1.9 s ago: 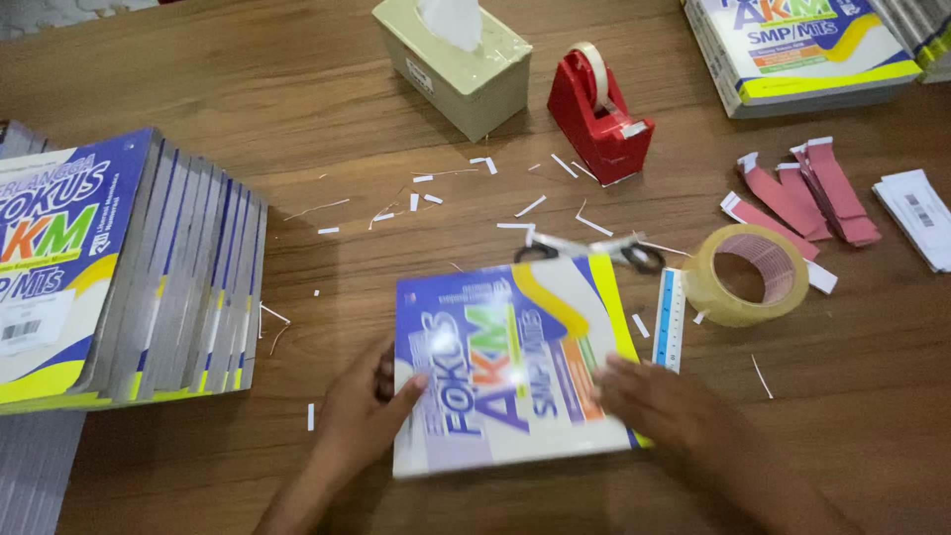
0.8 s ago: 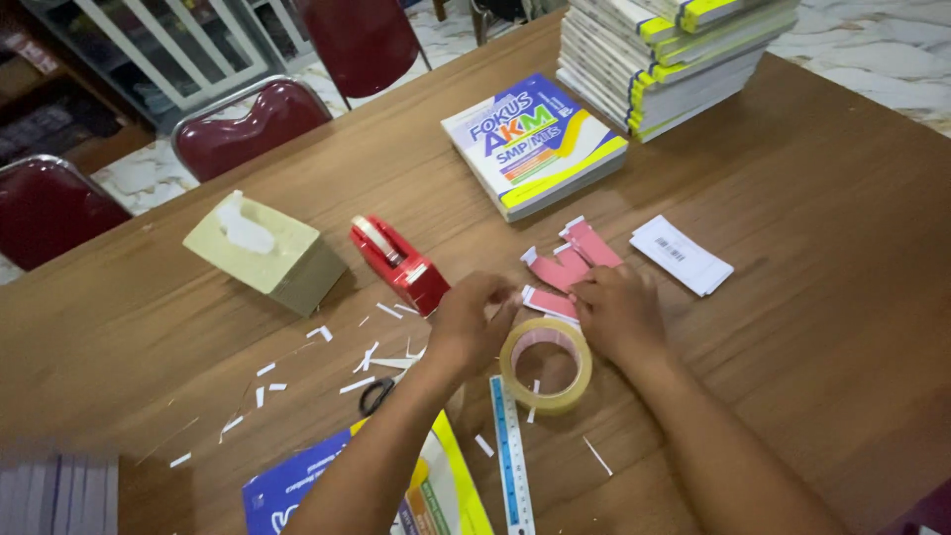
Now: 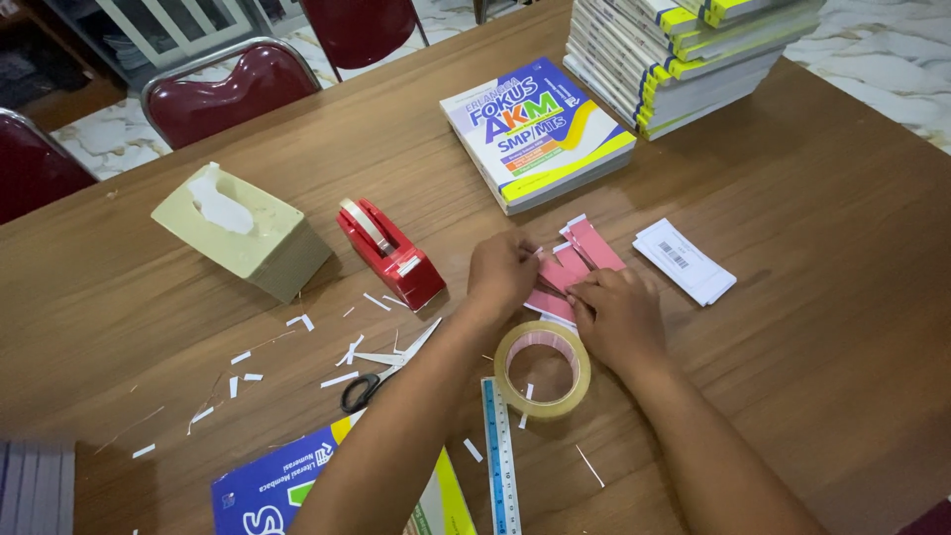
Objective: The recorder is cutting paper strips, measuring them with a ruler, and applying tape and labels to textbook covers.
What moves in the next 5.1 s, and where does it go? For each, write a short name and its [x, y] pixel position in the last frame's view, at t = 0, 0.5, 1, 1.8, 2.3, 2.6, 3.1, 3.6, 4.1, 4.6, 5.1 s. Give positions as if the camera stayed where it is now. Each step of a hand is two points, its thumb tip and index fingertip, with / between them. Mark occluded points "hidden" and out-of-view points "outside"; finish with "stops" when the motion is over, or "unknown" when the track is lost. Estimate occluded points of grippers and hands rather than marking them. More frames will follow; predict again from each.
pink paper strip: [593, 247] [592, 273] [421, 477] outside outside [221, 508] [306, 483] [248, 475] [111, 503] [146, 510] outside
black-handled scissors: [395, 364] [395, 364] [395, 364] [395, 364] [395, 364] [331, 345] [287, 380] [257, 432] [327, 384] [326, 475] [316, 519]
left hand: [533, 263]/[537, 257] [546, 269]/[549, 259] [362, 484]/[367, 477] [211, 506]/[243, 501] [219, 507]/[230, 512] [199, 484]/[214, 476] [287, 510]/[290, 507] [224, 486]/[238, 483] [71, 473]/[88, 468] [125, 521]/[146, 502] outside/[101, 478]
right hand: [574, 300]/[570, 293] [589, 299]/[614, 266] [450, 506]/[434, 522] [394, 466]/[403, 456] [422, 387]/[439, 377] [393, 370]/[388, 365] [325, 424]/[317, 403] [285, 494]/[266, 441] [357, 410]/[345, 381] outside/[336, 486] outside

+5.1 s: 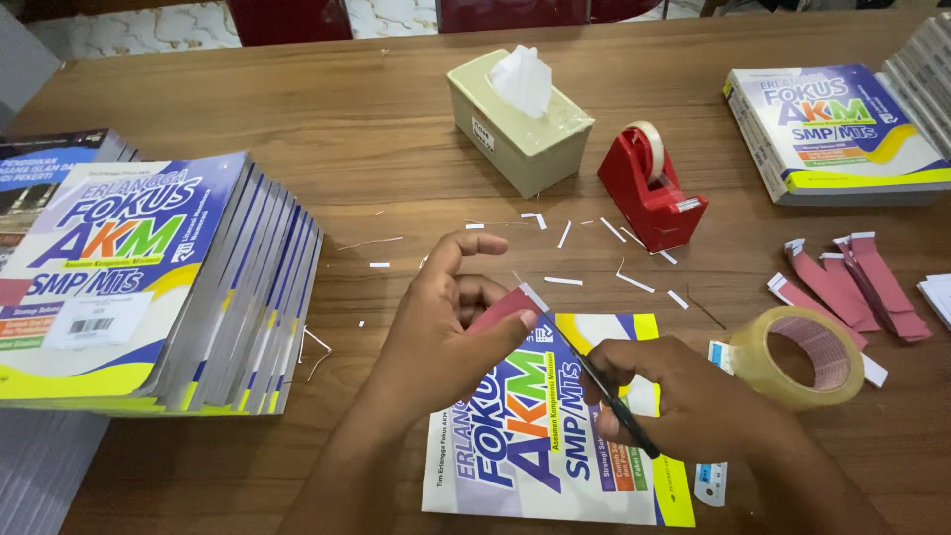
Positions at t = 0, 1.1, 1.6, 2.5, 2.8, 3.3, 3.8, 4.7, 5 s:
pink paper strip: [502, 314] [509, 322] [504, 324] [499, 326] [533, 359] [552, 341] [536, 351] [575, 403] [588, 455]
black-handled scissors: [591, 372] [570, 379] [566, 375] [567, 372] [653, 316] [687, 306] [632, 344] [631, 289] [599, 291]
left hand: [523, 317]/[502, 244] [528, 335]/[513, 251] [522, 339]/[510, 251] [520, 337]/[504, 251] [558, 381]/[549, 274] [534, 329]/[507, 247] [502, 282]/[493, 245] [536, 418]/[536, 415] [539, 491]/[522, 448]
right hand: [595, 428]/[596, 399] [574, 430]/[576, 433] [572, 430]/[576, 425] [573, 427]/[587, 431] [607, 397]/[607, 360] [614, 376]/[625, 348] [565, 424]/[581, 396] [626, 330]/[644, 316] [622, 348]/[654, 318]

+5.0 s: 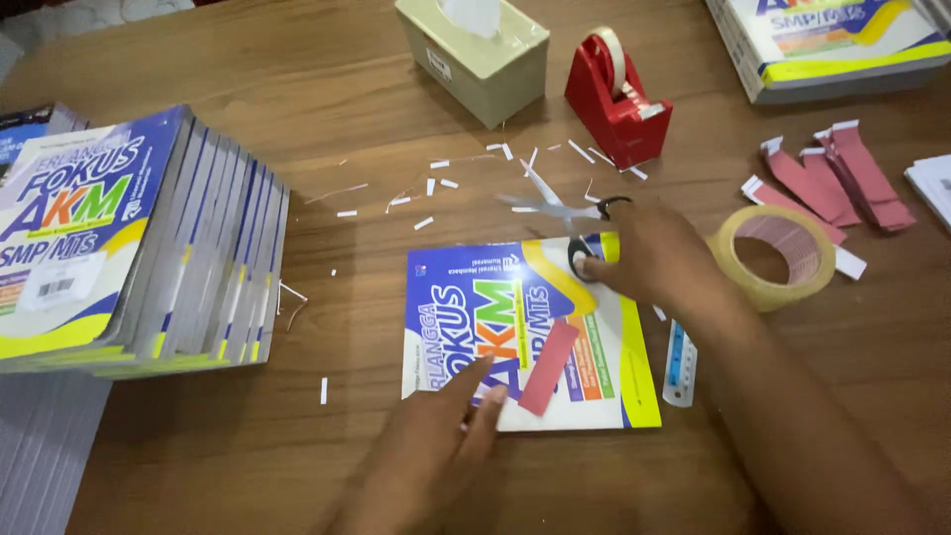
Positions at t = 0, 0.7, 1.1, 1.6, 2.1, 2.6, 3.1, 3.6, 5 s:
pink paper strip: [548, 366] [542, 381] [539, 415] [539, 415] [539, 415] [539, 415] [539, 415] [539, 415] [545, 434]
blue and silver ruler: [681, 357] [681, 357] [681, 357] [690, 356] [701, 372] [725, 374] [689, 370] [734, 385] [635, 429]
left hand: [498, 400]/[488, 366] [568, 427]/[559, 386] [621, 368]/[615, 321] [686, 319]/[695, 269] [702, 319]/[687, 298] [529, 323]/[525, 315] [531, 459]/[500, 446] [494, 414]/[488, 395] [560, 467]/[545, 384]
right hand: [587, 265]/[620, 234] [733, 263]/[748, 237] [685, 409]/[681, 390] [683, 429]/[681, 411] [710, 431]/[705, 395] [759, 445]/[760, 390] [718, 430]/[738, 396] [777, 438]/[788, 406] [673, 450]/[660, 415]

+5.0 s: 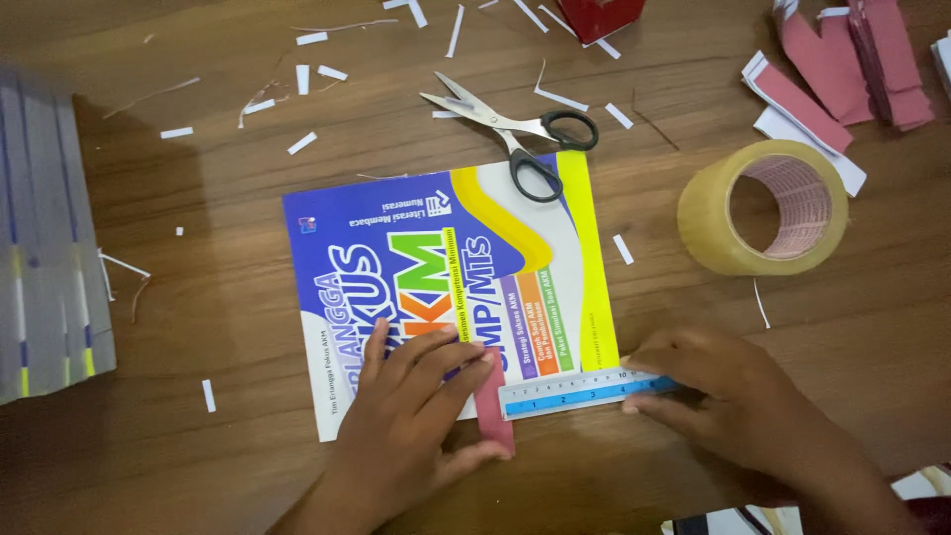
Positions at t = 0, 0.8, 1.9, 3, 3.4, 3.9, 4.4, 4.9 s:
pink paper strip: [493, 404] [500, 404] [504, 415] [506, 419] [506, 418] [506, 418] [507, 414] [503, 400]
blue and silver ruler: [597, 391] [596, 386] [596, 392] [596, 394] [595, 393] [595, 391] [636, 348] [637, 339]
left hand: [512, 454]/[492, 362] [521, 457]/[498, 363] [525, 466]/[501, 369] [524, 473]/[503, 371] [525, 475]/[503, 372] [525, 474]/[504, 371] [526, 477]/[502, 369] [510, 424]/[498, 368]
right hand: [638, 413]/[627, 370] [647, 409]/[629, 368] [651, 418]/[627, 376] [648, 418]/[626, 377] [647, 417]/[625, 375] [648, 415]/[623, 373] [668, 386]/[664, 321] outside

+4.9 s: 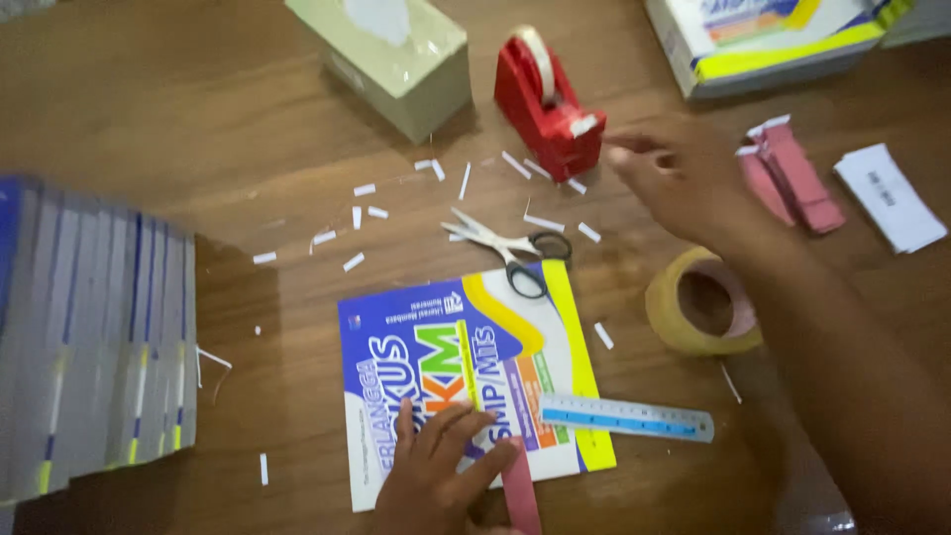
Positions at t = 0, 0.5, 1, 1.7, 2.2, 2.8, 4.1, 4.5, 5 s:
pink paper strip: [520, 487] [516, 462] [514, 458] [515, 461] [515, 462] [518, 493] [522, 497] [521, 497] [526, 507]
left hand: [526, 506]/[512, 451] [502, 467]/[513, 441] [502, 464]/[512, 440] [496, 462]/[511, 439] [497, 462]/[511, 441] outside/[516, 445] outside/[513, 446] outside/[518, 448] [476, 514]/[474, 409]
right hand: [619, 158]/[612, 143] [578, 109]/[586, 126] [588, 113]/[580, 114] [592, 137]/[610, 98] [598, 158]/[618, 117] [611, 350]/[610, 336] [531, 489]/[517, 432] [557, 448]/[542, 423] [679, 416]/[697, 363]

